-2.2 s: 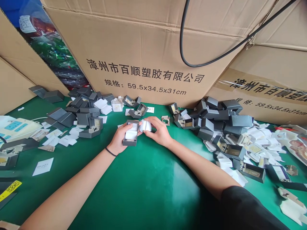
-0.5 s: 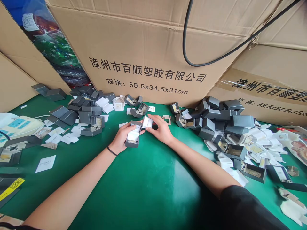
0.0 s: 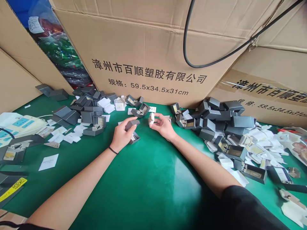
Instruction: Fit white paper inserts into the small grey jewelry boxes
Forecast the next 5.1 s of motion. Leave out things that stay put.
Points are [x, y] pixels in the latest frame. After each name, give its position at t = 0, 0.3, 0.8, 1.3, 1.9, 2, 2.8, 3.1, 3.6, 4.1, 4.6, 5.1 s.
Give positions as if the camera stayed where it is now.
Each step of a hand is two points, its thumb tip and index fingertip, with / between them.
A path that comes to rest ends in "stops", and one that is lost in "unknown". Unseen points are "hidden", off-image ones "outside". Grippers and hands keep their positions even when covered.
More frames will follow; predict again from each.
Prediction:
grey hinged jewelry box: [133, 131] [133, 131] [136, 131] [135, 130] [138, 129] [138, 129] [140, 128] stops
folded white paper insert: [152, 119] [149, 121] [147, 126] [148, 122] [146, 122] [145, 123] [144, 128] stops
left hand: [137, 125]/[137, 118] [137, 124]/[137, 116] [139, 132]/[140, 116] [134, 137]/[135, 120] [139, 134]/[138, 119] [139, 134]/[138, 118] [139, 134]/[140, 119] [139, 134]/[140, 119] [140, 134]/[141, 118] stops
right hand: [149, 125]/[150, 116] [149, 127]/[149, 117] [150, 130]/[147, 118] [151, 126]/[149, 117] [148, 128]/[149, 118] [147, 130]/[148, 119] [146, 133]/[144, 127] [145, 134]/[144, 129] [147, 135]/[145, 131] [147, 136]/[146, 133] [145, 133]/[146, 126] [142, 133]/[140, 125]

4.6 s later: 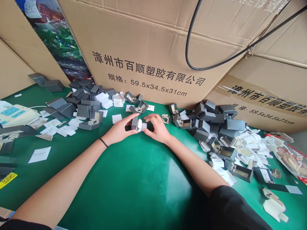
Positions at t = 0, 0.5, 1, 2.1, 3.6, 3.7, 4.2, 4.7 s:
right hand: [142, 130]/[143, 124] [139, 130]/[138, 123] [139, 132]/[137, 128] [140, 134]/[139, 136] [145, 132]/[143, 131] [145, 131]/[143, 129] [139, 132]/[141, 124] [141, 132]/[139, 129]

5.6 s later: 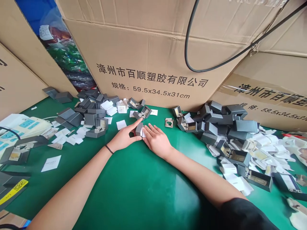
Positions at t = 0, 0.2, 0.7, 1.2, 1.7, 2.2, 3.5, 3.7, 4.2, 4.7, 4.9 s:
left hand: [142, 137]/[142, 118] [141, 136]/[142, 118] [141, 133]/[141, 124] [142, 132]/[142, 125] [143, 130]/[141, 119] [144, 131]/[143, 124] [144, 131]/[146, 130] [142, 130]/[143, 133] [142, 129]/[138, 136] [143, 129]/[140, 136] [143, 129]/[142, 135]
right hand: [144, 138]/[142, 128] [140, 141]/[144, 128] [148, 131]/[145, 127] [148, 132]/[146, 126] [148, 129]/[148, 129] [149, 128]/[150, 130] [147, 131]/[152, 127] [148, 132]/[148, 129] [151, 130]/[149, 129] stops

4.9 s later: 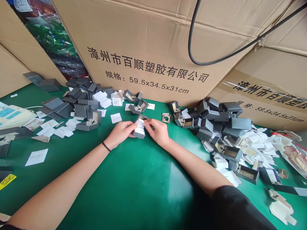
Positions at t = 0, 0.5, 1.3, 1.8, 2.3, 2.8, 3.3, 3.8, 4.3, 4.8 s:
grey hinged jewelry box: [140, 127] [140, 126] [142, 131] [136, 131] [132, 126] [135, 128] [137, 129] [139, 128] [141, 127] [137, 128]
folded white paper insert: [140, 128] [140, 125] [141, 135] [137, 134] [134, 130] [140, 131] [142, 132] [142, 129] [144, 123] hidden
left hand: [139, 124]/[137, 130] [138, 122]/[138, 129] [140, 129]/[139, 125] [135, 124]/[133, 124] [131, 120]/[128, 119] [137, 126]/[133, 119] [138, 127]/[139, 119] [143, 131]/[141, 119] [143, 128]/[141, 122] [146, 136]/[140, 123]
right hand: [146, 123]/[144, 126] [147, 123]/[144, 121] [146, 127]/[143, 126] [140, 129]/[140, 128] [137, 130]/[137, 121] [143, 127]/[139, 125] [142, 128]/[140, 126] [143, 125]/[144, 123] [144, 125]/[144, 125] [139, 129]/[138, 131]

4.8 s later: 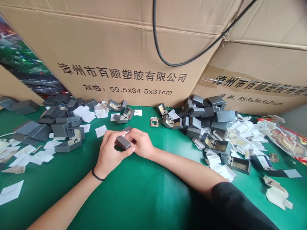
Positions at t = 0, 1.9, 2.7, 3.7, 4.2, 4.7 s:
grey hinged jewelry box: [124, 140] hidden [229, 107] stops
grey hinged jewelry box: [123, 116] [123, 116] [123, 116] [115, 128] [103, 130] [97, 130]
plain white paper insert: [101, 131] [101, 131] [101, 131] [101, 131] [107, 131] [112, 131]
left hand: [133, 148]/[124, 134] [246, 113]/[249, 91] [127, 141]/[133, 133] [106, 124]/[112, 123] [87, 127]/[93, 124] [87, 126]/[93, 125]

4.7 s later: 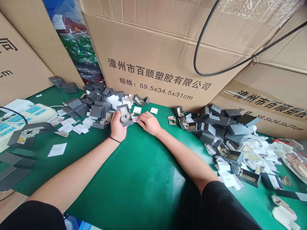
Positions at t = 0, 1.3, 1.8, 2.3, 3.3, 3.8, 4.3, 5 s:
grey hinged jewelry box: [125, 115] [144, 123] [144, 123] [145, 123] [143, 123] [142, 122] stops
plain white paper insert: [135, 119] [144, 121] [144, 122] [144, 123] [142, 124] [141, 124] stops
small white card with logo: [154, 111] [154, 111] [154, 111] [154, 111] [154, 111] [154, 111] [152, 117] [152, 119]
left hand: [121, 109]/[124, 109] [143, 119]/[147, 114] [145, 120]/[147, 113] [145, 121]/[146, 113] [140, 115]/[146, 115] [141, 116]/[145, 114] [141, 117]/[143, 112] [142, 117]/[145, 112]
right hand: [138, 120]/[138, 122] [149, 122]/[148, 124] [149, 122]/[149, 119] [150, 121]/[147, 124] [143, 128]/[142, 121] [145, 124]/[142, 121] [152, 119]/[151, 111] [154, 121]/[150, 115]

